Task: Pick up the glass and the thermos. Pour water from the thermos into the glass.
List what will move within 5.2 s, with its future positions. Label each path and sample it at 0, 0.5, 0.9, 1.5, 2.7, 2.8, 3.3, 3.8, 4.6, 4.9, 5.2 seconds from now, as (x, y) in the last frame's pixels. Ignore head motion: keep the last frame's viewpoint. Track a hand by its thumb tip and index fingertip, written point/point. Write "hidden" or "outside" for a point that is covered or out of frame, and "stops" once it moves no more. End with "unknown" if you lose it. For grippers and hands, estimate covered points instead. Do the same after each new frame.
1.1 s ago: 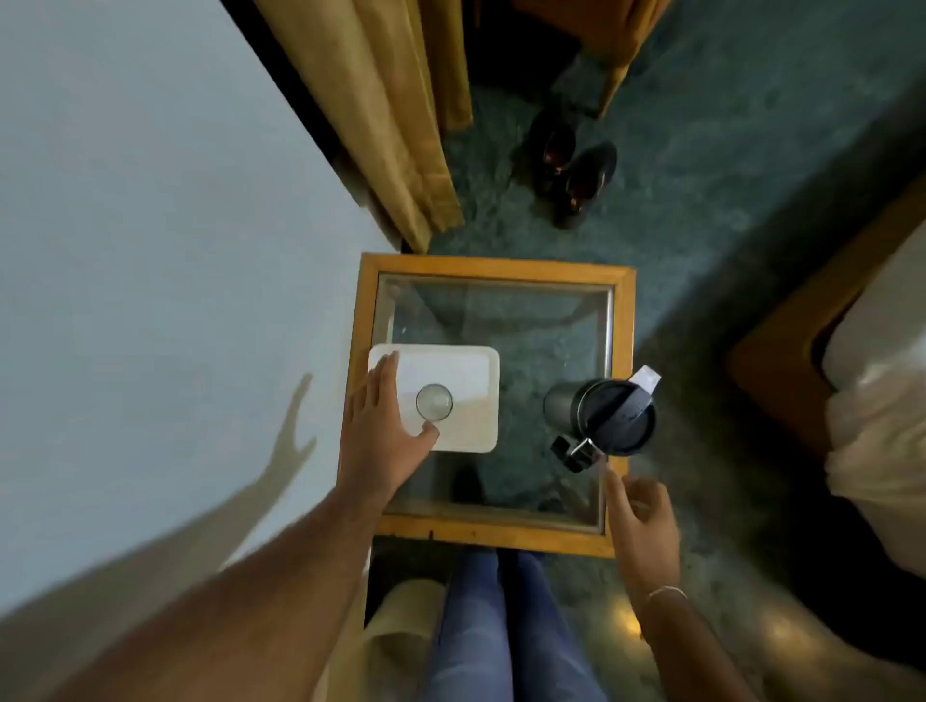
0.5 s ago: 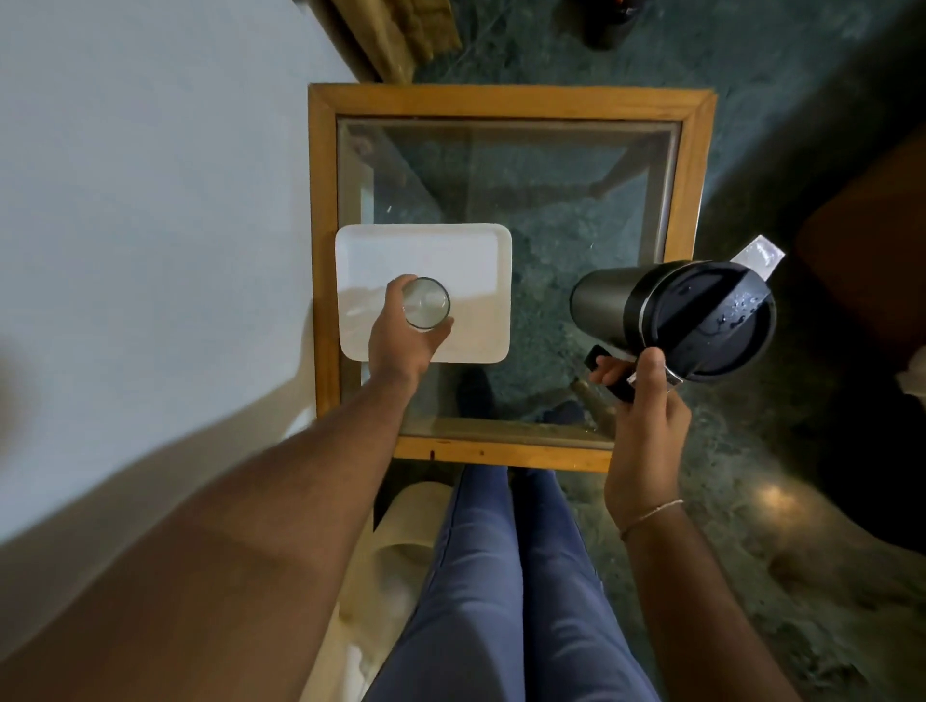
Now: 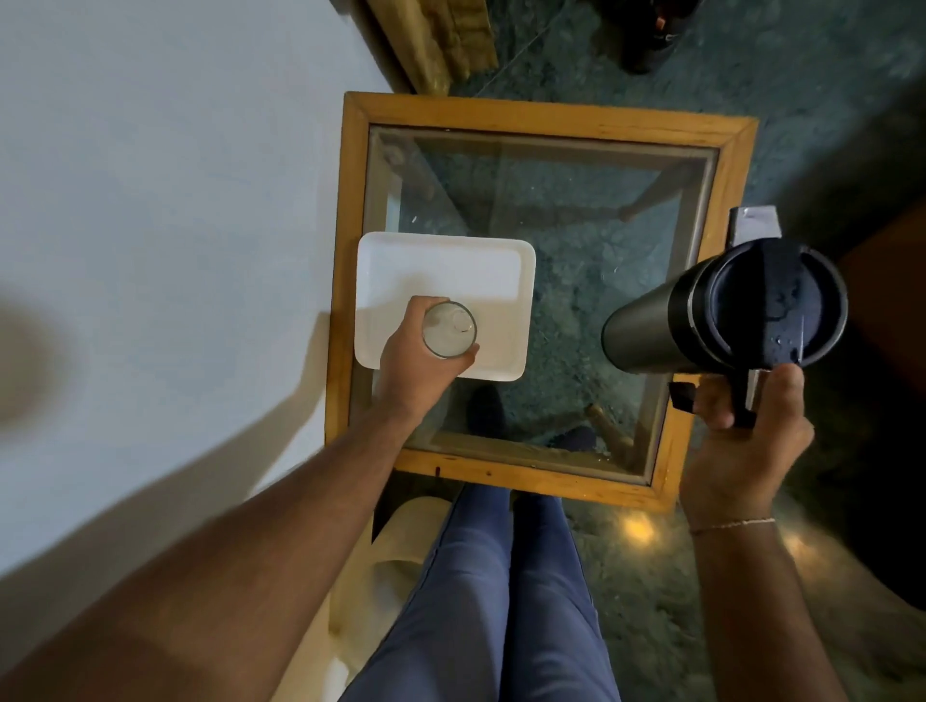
clear drinking glass: (449, 330) (479, 344) (632, 442) hidden hidden hidden hidden hidden hidden hidden hidden
steel thermos with black lid: (723, 316) (839, 366) hidden hidden hidden hidden hidden hidden hidden hidden hidden
left hand: (482, 349)/(442, 299) (521, 376)/(466, 298) unknown
right hand: (777, 364)/(733, 391) (881, 457)/outside unknown

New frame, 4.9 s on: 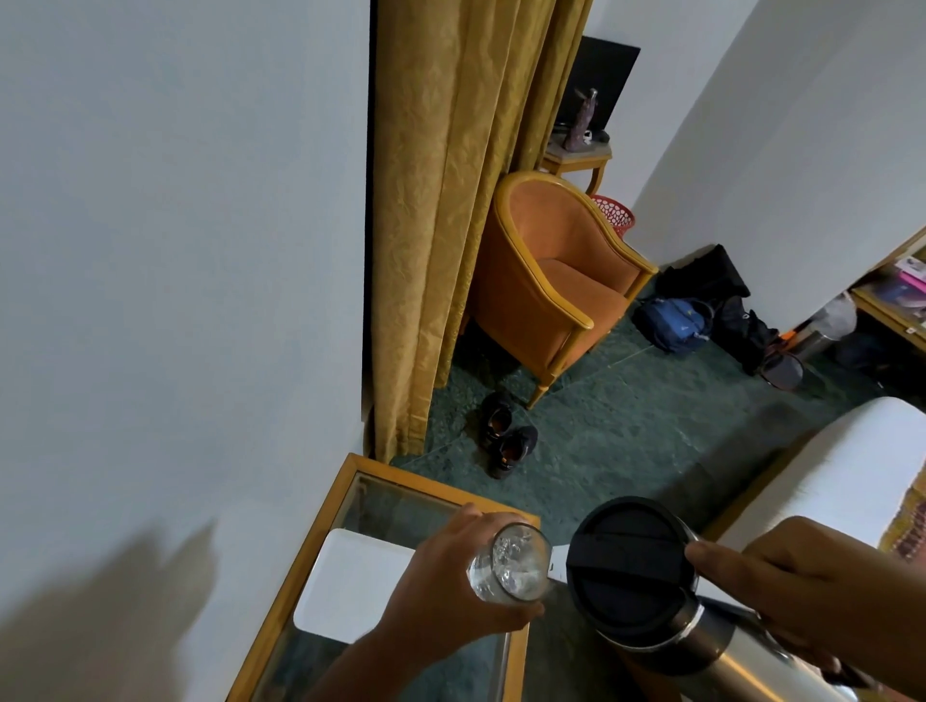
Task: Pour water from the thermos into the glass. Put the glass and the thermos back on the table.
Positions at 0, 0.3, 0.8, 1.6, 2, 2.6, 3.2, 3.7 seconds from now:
clear drinking glass: (512, 564) (516, 569) (518, 574) (443, 580) (397, 600) (375, 601) (378, 601) (386, 593)
steel thermos with black lid: (677, 617) (685, 630) (620, 604) (570, 584) (509, 590) (478, 598) (481, 607) (482, 612)
left hand: (544, 613)/(519, 525) (548, 620)/(533, 532) (551, 626)/(528, 532) (468, 618)/(450, 545) (417, 629)/(399, 575) (391, 616)/(372, 581) (391, 613)/(378, 583) (393, 624)/(371, 571)

